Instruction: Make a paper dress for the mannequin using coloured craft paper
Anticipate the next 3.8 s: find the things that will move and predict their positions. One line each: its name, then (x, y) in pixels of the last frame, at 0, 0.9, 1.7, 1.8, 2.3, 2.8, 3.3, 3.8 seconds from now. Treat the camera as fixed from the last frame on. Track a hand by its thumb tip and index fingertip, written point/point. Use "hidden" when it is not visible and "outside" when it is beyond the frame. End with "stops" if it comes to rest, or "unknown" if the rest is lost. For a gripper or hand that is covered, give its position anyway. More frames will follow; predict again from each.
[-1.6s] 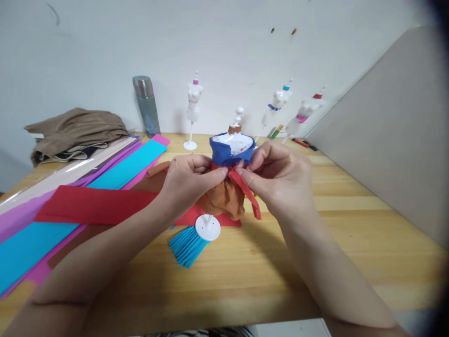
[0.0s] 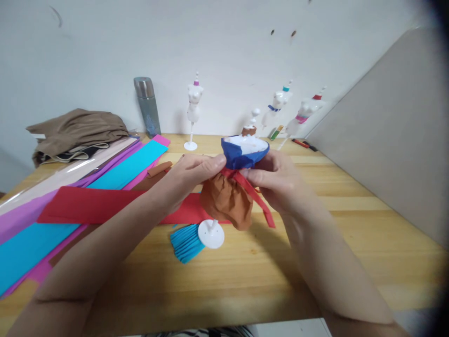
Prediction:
small mannequin in blue and brown paper dress with red sash: (234, 176) (242, 199) (237, 192) (238, 192) (228, 183) (207, 164) (192, 151) (188, 152)
scissors with yellow and red handles: hidden hidden hidden hidden (247, 187) (240, 184) (235, 172) (268, 171)
left hand: (235, 161)/(223, 187) (249, 198)/(243, 191) (237, 187)/(235, 186) (238, 185)/(237, 186) (236, 178)/(232, 175) (208, 151)/(211, 161) (185, 136)/(191, 147) (178, 135)/(196, 154)
right hand: (233, 175)/(236, 167) (234, 193)/(261, 192) (243, 191)/(255, 194) (242, 191)/(255, 194) (248, 199)/(245, 197) (244, 186)/(240, 182) (240, 179)/(235, 167) (269, 181)/(256, 168)

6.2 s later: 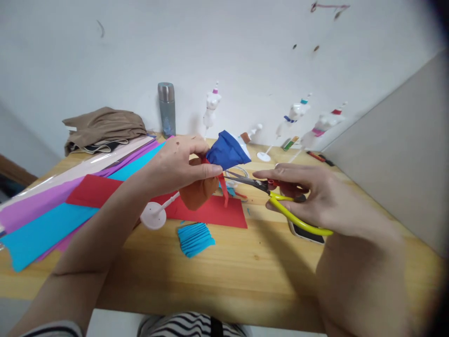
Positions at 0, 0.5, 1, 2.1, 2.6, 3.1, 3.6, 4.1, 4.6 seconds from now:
small mannequin in blue and brown paper dress with red sash: (211, 171) (209, 175) (209, 177) (204, 175) (205, 176) (204, 178) (202, 173) (198, 171) (203, 177)
scissors with yellow and red handles: (271, 190) (256, 192) (251, 193) (248, 194) (244, 193) (241, 193) (247, 195) (250, 192) hidden
left hand: (223, 170)/(215, 169) (219, 175)/(206, 167) (218, 175)/(207, 178) (212, 175)/(209, 177) (212, 176)/(208, 180) (214, 179)/(208, 180) (208, 173)/(203, 175) (206, 168)/(201, 171) (210, 176)/(202, 179)
right hand: (264, 195)/(250, 179) (261, 196)/(246, 194) (259, 200)/(247, 198) (263, 203)/(246, 198) (258, 204)/(241, 197) (255, 202)/(245, 202) (259, 202)/(245, 198) (253, 202)/(250, 197) unknown

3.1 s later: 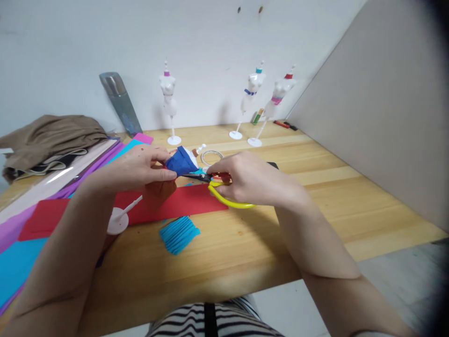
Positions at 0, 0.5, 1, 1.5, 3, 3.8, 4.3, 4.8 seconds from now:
small mannequin in blue and brown paper dress with red sash: (170, 175) (166, 171) (161, 169) (168, 174) (174, 180) (170, 176) (142, 141) (172, 152)
scissors with yellow and red handles: (210, 181) (216, 181) (219, 177) hidden (216, 185) (224, 181) (227, 179) (214, 195)
left hand: (178, 174)/(176, 176) (170, 170)/(169, 172) (166, 165)/(167, 168) (173, 173)/(169, 176) (181, 180)/(179, 183) (175, 175)/(172, 177) (144, 138)/(143, 141) (174, 141)/(181, 146)

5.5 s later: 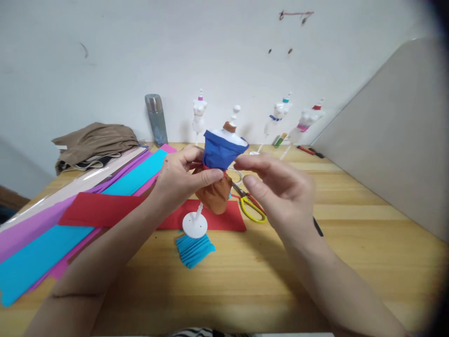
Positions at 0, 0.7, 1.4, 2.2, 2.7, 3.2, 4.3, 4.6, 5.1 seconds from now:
small mannequin in blue and brown paper dress with red sash: (217, 172) (224, 184) (219, 190) (230, 185) (244, 182) (246, 183) (239, 194) (255, 180) (244, 194)
left hand: (226, 173)/(220, 163) (236, 190)/(225, 174) (218, 174)/(199, 189) (210, 152)/(219, 178) (219, 174)/(226, 171) (225, 179)/(235, 184) (229, 186)/(229, 193) (229, 180)/(227, 190) (234, 189)/(234, 186)
right hand: (239, 177)/(227, 168) (231, 178)/(225, 176) (224, 181)/(222, 187) (241, 175)/(227, 175) (254, 169)/(235, 168) (251, 168)/(230, 176) unknown

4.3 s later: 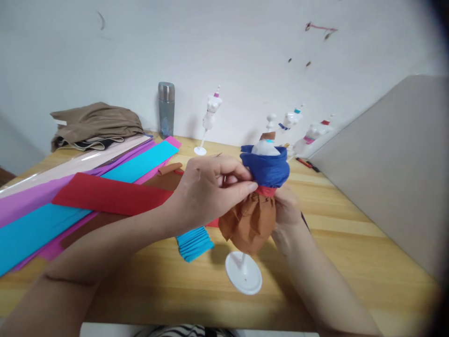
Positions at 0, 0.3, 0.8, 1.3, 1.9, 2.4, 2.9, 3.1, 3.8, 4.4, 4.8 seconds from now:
small mannequin in blue and brown paper dress with red sash: (261, 192) (274, 181) (262, 193) (253, 190) (241, 178) (242, 184) stops
left hand: (250, 184)/(250, 190) (251, 177)/(246, 187) (254, 187)/(251, 185) (253, 192)/(258, 185) (248, 185)/(250, 177) (252, 187)/(246, 184) (249, 187)/(245, 183) (250, 184)/(246, 183) (252, 186)/(245, 183) (245, 185)/(242, 183) (250, 184)/(245, 187)

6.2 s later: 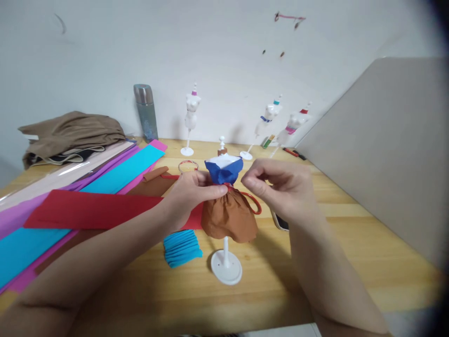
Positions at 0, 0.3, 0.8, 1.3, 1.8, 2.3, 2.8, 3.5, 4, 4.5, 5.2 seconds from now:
small mannequin in blue and brown paper dress with red sash: (226, 190) (225, 190) (228, 190) (221, 198) (198, 200) (198, 208) (199, 212) (200, 212) (200, 214) (202, 215) (190, 208)
scissors with yellow and red handles: (250, 203) (250, 203) (250, 203) (240, 196) (237, 195) (242, 209) (241, 206) (238, 205) (238, 207) (237, 208) (250, 200)
left hand: (233, 190)/(231, 189) (233, 189)/(232, 188) (229, 188)/(231, 182) (226, 198)/(225, 194) (198, 201)/(199, 195) (193, 210)/(198, 202) (196, 215)/(203, 203) (196, 216)/(203, 204) (196, 218)/(203, 207) (197, 219)/(202, 208) (184, 210)/(193, 197)
right hand: (238, 176)/(250, 193) (231, 181)/(243, 192) (227, 179)/(244, 189) (241, 188)/(241, 192) (241, 201)/(237, 191) (238, 224)/(233, 203) (243, 212)/(226, 193) (240, 211)/(223, 198) (240, 213)/(223, 200) (242, 214)/(222, 200) (252, 208)/(245, 195)

